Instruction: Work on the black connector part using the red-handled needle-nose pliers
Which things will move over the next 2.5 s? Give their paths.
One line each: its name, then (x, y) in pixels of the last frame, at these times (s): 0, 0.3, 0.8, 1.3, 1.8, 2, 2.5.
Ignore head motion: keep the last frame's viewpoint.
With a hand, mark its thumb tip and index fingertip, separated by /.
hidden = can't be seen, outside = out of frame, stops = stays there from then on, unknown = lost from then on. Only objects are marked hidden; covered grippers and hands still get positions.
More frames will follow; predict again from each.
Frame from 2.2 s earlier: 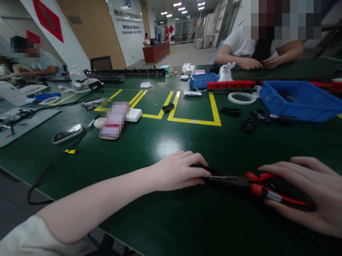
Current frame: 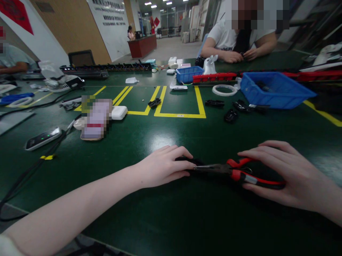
right hand: (246, 181)/(236, 153) (248, 180)/(238, 154) (248, 180)/(241, 145) (248, 178)/(244, 142) (244, 177)/(235, 146) (243, 176)/(229, 151) (242, 176)/(229, 155)

